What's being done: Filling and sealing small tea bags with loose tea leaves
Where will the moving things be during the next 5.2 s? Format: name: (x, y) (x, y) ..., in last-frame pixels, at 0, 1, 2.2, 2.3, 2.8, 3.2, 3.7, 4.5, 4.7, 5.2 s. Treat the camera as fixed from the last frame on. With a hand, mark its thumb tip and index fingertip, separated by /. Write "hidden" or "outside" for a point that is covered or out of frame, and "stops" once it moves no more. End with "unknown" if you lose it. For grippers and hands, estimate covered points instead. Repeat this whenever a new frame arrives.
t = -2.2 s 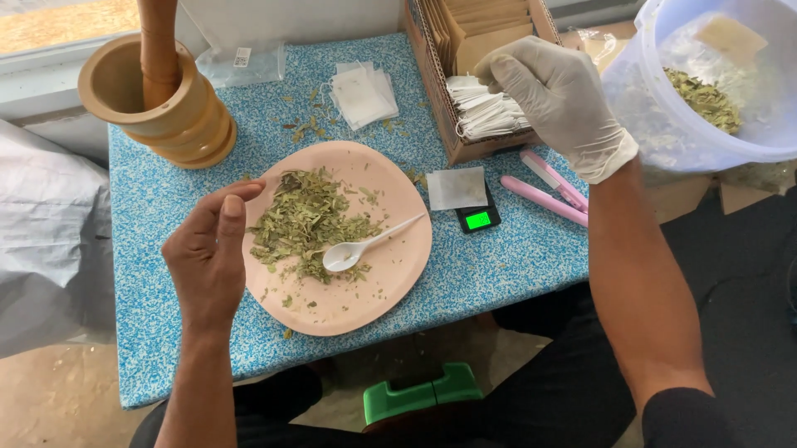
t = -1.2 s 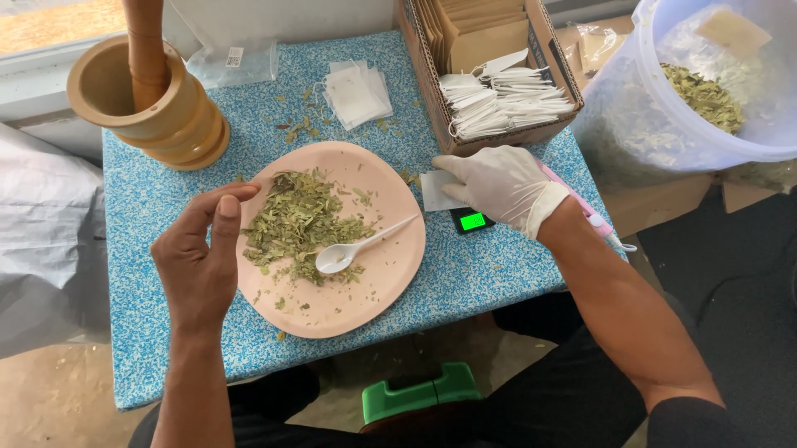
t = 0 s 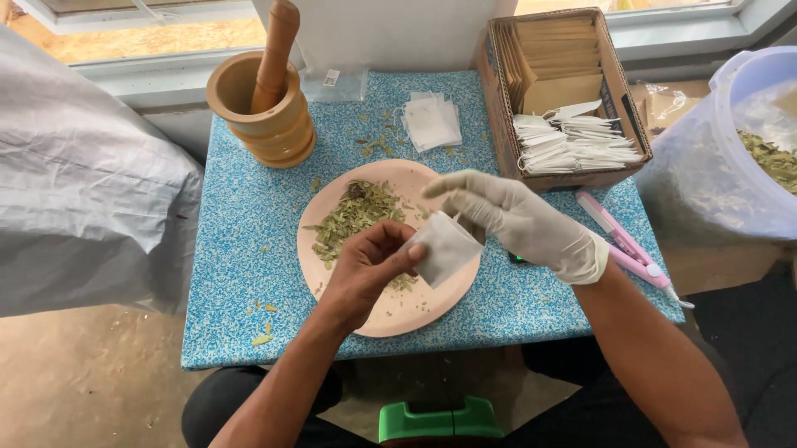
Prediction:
filled white tea bag: (442, 249) (353, 199) (408, 230) (407, 232) (403, 233) (405, 231) (404, 243) (399, 225) (387, 226) (377, 233)
pink heat sealer iron: (626, 246) (602, 230) (445, 223) (444, 224) (438, 225) (436, 221) (437, 224) (421, 218) (401, 212) (404, 219)
left hand: (420, 251)/(418, 241) (339, 210)/(351, 199) (400, 245)/(407, 225) (401, 246)/(409, 228) (405, 249)/(415, 229) (410, 254)/(418, 236) (412, 252)/(409, 215) (400, 245)/(392, 210) stops
right hand: (454, 197)/(430, 199) (582, 258)/(617, 214) (451, 251)/(435, 208) (451, 251)/(433, 204) (445, 250)/(426, 205) (441, 249)/(421, 207) (441, 249)/(429, 213) (433, 245)/(424, 210) (431, 233)/(393, 211) (459, 215)/(387, 225)

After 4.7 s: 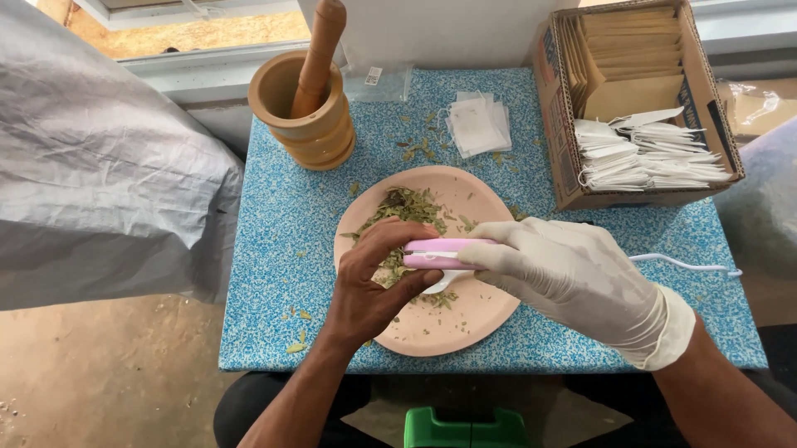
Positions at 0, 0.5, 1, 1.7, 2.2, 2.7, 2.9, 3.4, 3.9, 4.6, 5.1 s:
filled white tea bag: (433, 258) (423, 264) (427, 262) (429, 259) (427, 253) (429, 252) (429, 251) (431, 250) (438, 254) (435, 255) (408, 224)
pink heat sealer iron: (453, 253) (457, 255) (446, 259) (454, 255) (445, 252) (443, 247) (431, 241) (467, 232) (470, 235) (468, 240) (671, 239)
left hand: (440, 274)/(433, 235) (442, 279)/(431, 241) (438, 280)/(428, 240) (436, 279)/(427, 238) (436, 274)/(427, 234) (431, 267)/(426, 231) (437, 268)/(434, 207) (425, 251)/(437, 258) (429, 252)/(438, 263) (426, 255)/(439, 240) (401, 234)/(412, 216)
right hand: (480, 266)/(440, 241) (511, 243)/(433, 255) (476, 267)/(459, 241) (493, 257)/(466, 252) (495, 249)/(414, 244) (486, 261)/(427, 241) (461, 260)/(412, 233) (488, 254)/(472, 194) (489, 257)/(469, 211) (487, 262)/(466, 213) (671, 268)/(668, 221)

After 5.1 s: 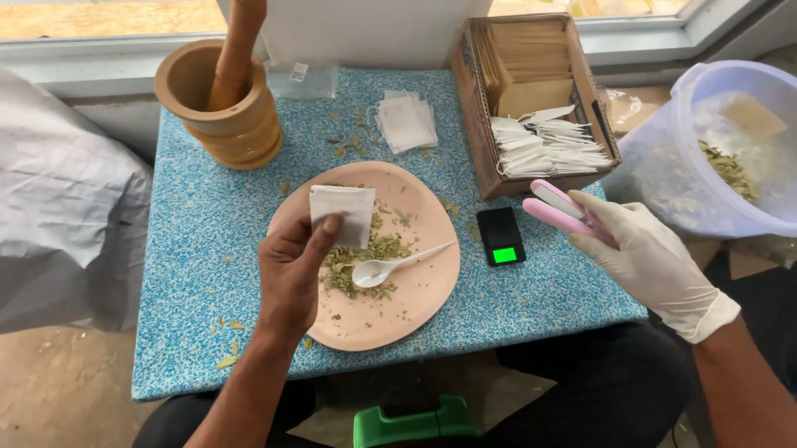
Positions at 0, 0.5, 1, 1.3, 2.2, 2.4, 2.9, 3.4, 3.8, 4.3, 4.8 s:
filled white tea bag: (342, 215) (344, 215) (384, 237) (381, 237) hidden hidden hidden hidden hidden hidden hidden
pink heat sealer iron: (573, 215) (571, 228) (582, 244) stops
empty white drawstring tea bag: hidden hidden hidden hidden hidden hidden (398, 127) (406, 128) (409, 118) (412, 121) (398, 152)
left hand: (336, 225)/(347, 208) (336, 225)/(344, 213) (372, 248)/(379, 237) (374, 251)/(379, 233) (296, 213)/(300, 199) (303, 225)/(307, 210) (286, 218)/(295, 206) (289, 216)/(298, 206) (290, 217)/(301, 206) (292, 218)/(303, 209) (323, 233)/(309, 184)
right hand: (575, 239)/(569, 200) (575, 255)/(583, 213) (433, 259)/(424, 160) (381, 231)/(378, 226) (547, 122)/(552, 123) (523, 91)/(520, 87) (421, 159)/(414, 136) (422, 140)/(432, 135) (423, 117)/(429, 109) (424, 115)/(428, 111) (414, 150)/(409, 151)

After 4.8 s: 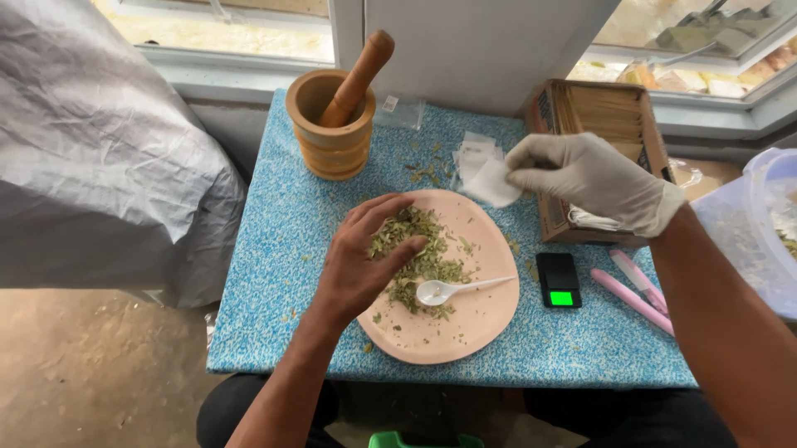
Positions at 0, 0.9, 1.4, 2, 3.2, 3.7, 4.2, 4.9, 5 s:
empty white drawstring tea bag: (492, 183) (428, 245) (438, 248) (433, 247) (468, 250) (467, 246) (465, 250) (464, 265) (465, 264)
left hand: (423, 243)/(413, 198) (449, 256)/(441, 242) (453, 246)/(445, 249) (429, 239)/(435, 252) (461, 264)/(457, 256) (458, 258)/(452, 253) (453, 256)/(456, 252) (439, 246)/(466, 250) (443, 256)/(461, 248)
right hand: (509, 183)/(503, 183) (438, 278)/(446, 265) (471, 254)/(458, 246) (466, 266)/(460, 255) (475, 260)/(477, 254) (480, 262)/(491, 234) (508, 249)/(509, 200) (495, 256)/(482, 223) (498, 253)/(486, 216)

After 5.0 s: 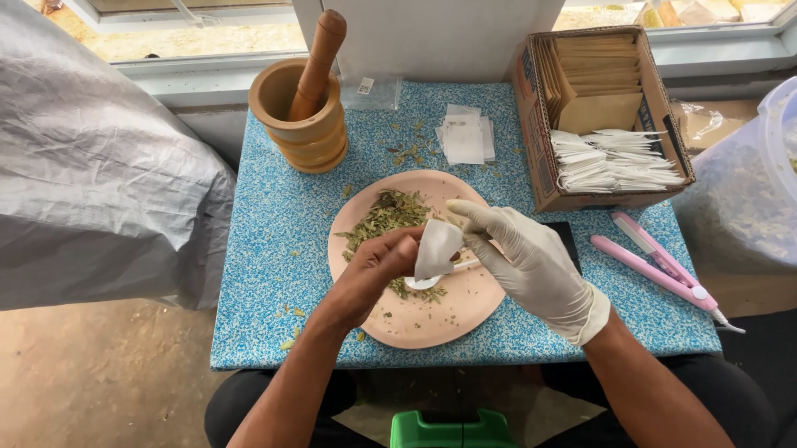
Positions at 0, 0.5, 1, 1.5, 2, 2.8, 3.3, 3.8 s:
empty white drawstring tea bag: (437, 248) (437, 239) (433, 244) (437, 242) (435, 241) (342, 207) (338, 218) (338, 223)
white plastic spoon: (442, 273) (442, 273) (442, 273) (442, 273) (442, 273) (442, 273) (435, 274) (480, 257)
left hand: (413, 242)/(437, 231) (430, 247)/(432, 243) (439, 256)/(428, 253) (421, 241)/(424, 225) (423, 239)/(426, 230) (330, 204)/(328, 193) (329, 210)/(325, 198) (325, 210)/(339, 212)
right hand: (467, 234)/(447, 197) (488, 214)/(470, 187) (445, 244)/(434, 216) (473, 237)/(463, 184) (462, 228)/(452, 223) (459, 269)/(458, 247) (465, 265)/(465, 261) (524, 233)/(516, 243)

